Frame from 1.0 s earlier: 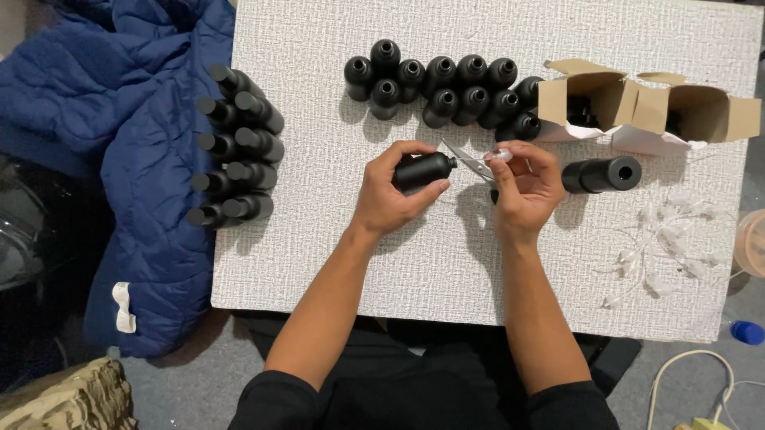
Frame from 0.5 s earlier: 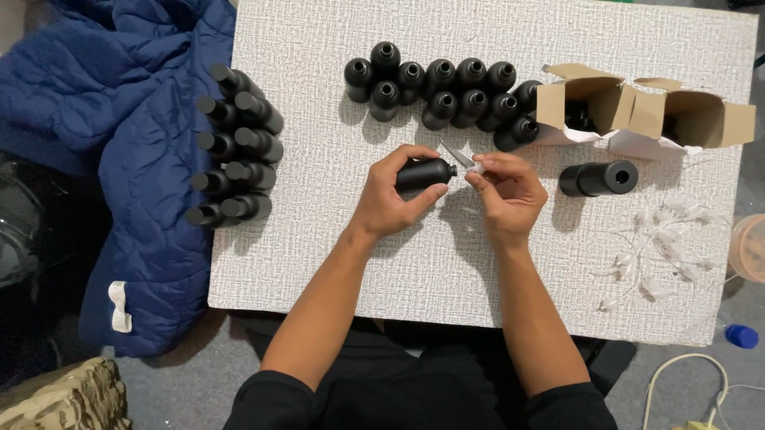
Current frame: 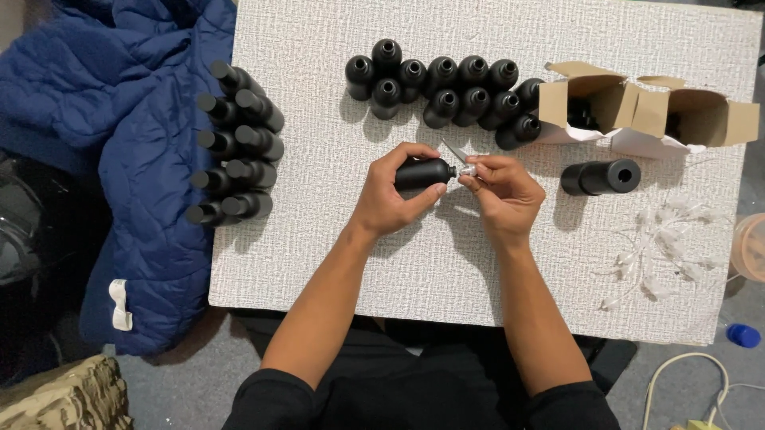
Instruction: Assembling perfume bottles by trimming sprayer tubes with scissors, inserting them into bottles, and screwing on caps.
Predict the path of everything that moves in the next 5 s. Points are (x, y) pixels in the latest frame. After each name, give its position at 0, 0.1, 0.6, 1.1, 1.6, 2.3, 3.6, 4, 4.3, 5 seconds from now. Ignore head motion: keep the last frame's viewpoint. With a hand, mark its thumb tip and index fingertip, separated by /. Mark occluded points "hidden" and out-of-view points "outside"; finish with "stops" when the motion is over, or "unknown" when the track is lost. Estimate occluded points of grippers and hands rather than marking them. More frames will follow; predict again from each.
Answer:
clear sprayer pump with tube: (469, 171) (467, 171) (464, 171) (460, 174) (459, 178) (459, 185) (439, 149) (445, 156) (448, 161) (446, 169)
left hand: (445, 189)/(439, 161) (445, 190)/(439, 161) (445, 189)/(439, 160) (446, 187)/(442, 161) (451, 195)/(448, 164) (452, 202)/(449, 173) (426, 163)/(445, 139) (432, 166)/(453, 143) (444, 184)/(455, 153) (444, 191)/(450, 162)
right hand: (462, 175)/(479, 176) (460, 176)/(475, 177) (461, 174)/(470, 177) (459, 171)/(460, 179) (460, 184)/(467, 177) (456, 187)/(463, 180) (453, 177)/(450, 161) (501, 159)/(494, 150) (605, 110)/(602, 90) (588, 120)/(586, 100)

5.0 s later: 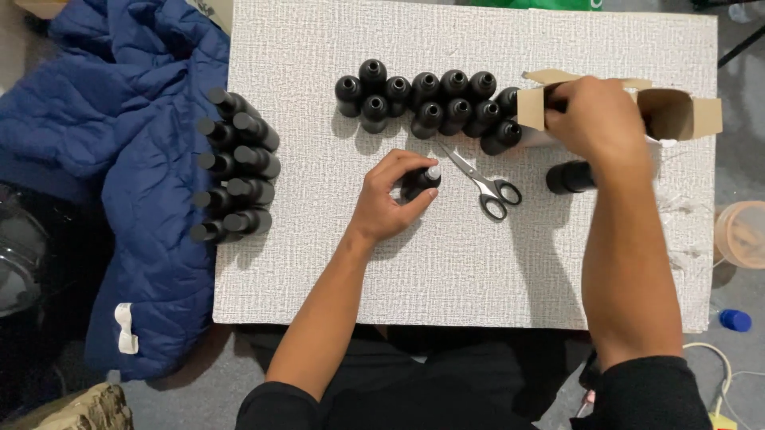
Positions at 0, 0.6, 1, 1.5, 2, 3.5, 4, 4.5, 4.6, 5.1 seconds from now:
small black spray cap: hidden (477, 172) (458, 186) stops
open cardboard parts box: (552, 107) (552, 107) (552, 107) (566, 113) (567, 103) (577, 118) (578, 120) (573, 106) stops
left hand: (433, 194)/(436, 166) (422, 180)/(425, 158) stops
right hand: (560, 122)/(557, 105) (486, 181)/(476, 161) (506, 159)/(504, 138) (549, 151)/(567, 120) (562, 128)/(567, 113) (550, 159)/(551, 151) (558, 155)/(553, 144) (564, 134)/(555, 134) (564, 131)/(560, 136) (571, 128)/(568, 132)

